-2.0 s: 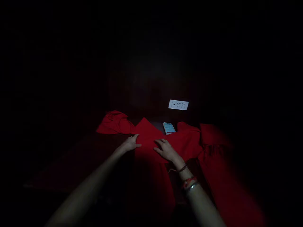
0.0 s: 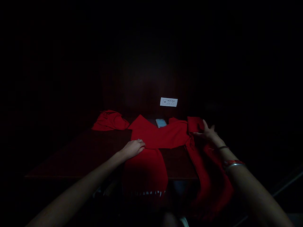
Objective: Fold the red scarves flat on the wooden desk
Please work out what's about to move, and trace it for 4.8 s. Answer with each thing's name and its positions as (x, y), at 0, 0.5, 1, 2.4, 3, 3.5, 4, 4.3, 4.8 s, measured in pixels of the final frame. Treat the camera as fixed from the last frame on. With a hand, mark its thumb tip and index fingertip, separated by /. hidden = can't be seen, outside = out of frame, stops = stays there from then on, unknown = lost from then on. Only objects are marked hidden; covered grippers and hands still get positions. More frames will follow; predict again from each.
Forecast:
red fringed scarf: (151, 139) (149, 140) (138, 141) (147, 142) stops
left hand: (144, 148)/(146, 148) (134, 130)/(136, 127) unknown
right hand: (194, 133)/(203, 122) (181, 110)/(178, 103) (156, 133)/(155, 130) (161, 145)/(160, 139) (160, 143)/(159, 138) (161, 144)/(157, 139) (159, 143)/(154, 141) (158, 143)/(155, 140) (154, 139)/(154, 133)

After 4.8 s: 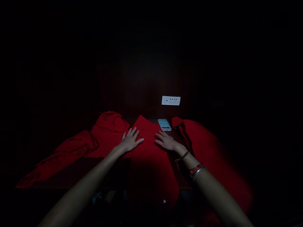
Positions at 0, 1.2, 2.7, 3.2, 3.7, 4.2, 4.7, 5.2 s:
left hand: (144, 140)/(139, 132) (140, 140)/(129, 132) (132, 137)/(128, 130) (137, 130)/(135, 126) (133, 128)/(133, 126) (133, 129)/(131, 127) (136, 128)/(134, 124) (141, 134)/(137, 125)
right hand: (155, 142)/(155, 135) (157, 139)/(156, 140) (160, 137)/(158, 136) (158, 135)/(159, 133) (161, 135)/(162, 127) unknown

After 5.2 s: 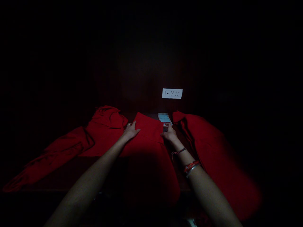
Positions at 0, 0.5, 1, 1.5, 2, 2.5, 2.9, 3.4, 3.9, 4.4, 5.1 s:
left hand: (139, 130)/(136, 121) (135, 127)/(132, 120) (133, 134)/(130, 127) (138, 138)/(133, 130) (140, 139)/(130, 129) (136, 137)/(130, 129) (140, 137)/(128, 128) (137, 135)/(127, 130) (135, 136)/(125, 129) (134, 135)/(125, 129) (133, 133)/(130, 129)
right hand: (162, 135)/(165, 125) (160, 133)/(167, 124) (164, 137)/(163, 126) (161, 138)/(164, 125) (165, 135)/(167, 124) (167, 136)/(168, 123) (168, 135)/(169, 123) (148, 144)/(151, 135) (158, 135)/(156, 136) (155, 135)/(156, 137) (149, 142)/(147, 135)

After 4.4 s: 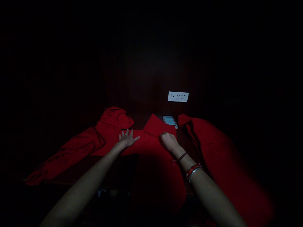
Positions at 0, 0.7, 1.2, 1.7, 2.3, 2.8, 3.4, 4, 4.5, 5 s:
left hand: (140, 136)/(132, 130) (139, 135)/(136, 130) (145, 139)/(143, 129) (148, 138)/(141, 129) (148, 140)/(148, 133) (149, 140)/(141, 129) unknown
right hand: (161, 138)/(161, 140) (155, 144)/(153, 137) (175, 141)/(171, 134) (175, 140)/(174, 129) (154, 147)/(153, 140) (155, 142)/(154, 140) (170, 146)/(172, 144) (167, 144)/(167, 135) (153, 147)/(151, 138) (162, 124)/(163, 124)

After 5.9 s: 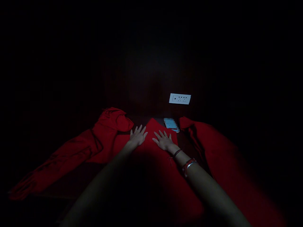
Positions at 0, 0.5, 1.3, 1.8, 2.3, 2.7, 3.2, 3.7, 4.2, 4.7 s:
red fringed scarf: (151, 148) (153, 150) (142, 142) (167, 150) (168, 149) (166, 149) (161, 149) (163, 151) (162, 150) (162, 153)
left hand: (146, 133)/(145, 127) (133, 139)/(130, 133) (131, 106)/(129, 104) (150, 127)/(150, 124) (146, 137)/(147, 131) (140, 135)/(144, 127) (146, 130)/(145, 125) (146, 128)/(146, 123) (148, 136)/(150, 133) (145, 139)/(149, 134)

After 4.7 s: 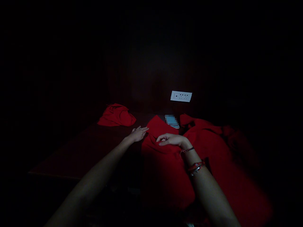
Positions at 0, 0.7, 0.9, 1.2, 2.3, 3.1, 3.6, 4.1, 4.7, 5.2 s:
left hand: (146, 133)/(150, 129) (149, 131)/(151, 130) (147, 131)/(148, 127) (144, 151)/(142, 140) (150, 159)/(144, 140) (153, 147)/(154, 132) (155, 145)/(155, 133) (154, 155)/(157, 137) (154, 150)/(153, 134) (148, 135)/(147, 128)
right hand: (159, 146)/(156, 144) (161, 137)/(159, 131) (162, 138)/(159, 129) (154, 136)/(153, 130) (161, 139)/(161, 134) (175, 155)/(170, 147) (190, 163)/(184, 160) (170, 139)/(169, 134) (163, 147)/(163, 138) (175, 140)/(174, 140)

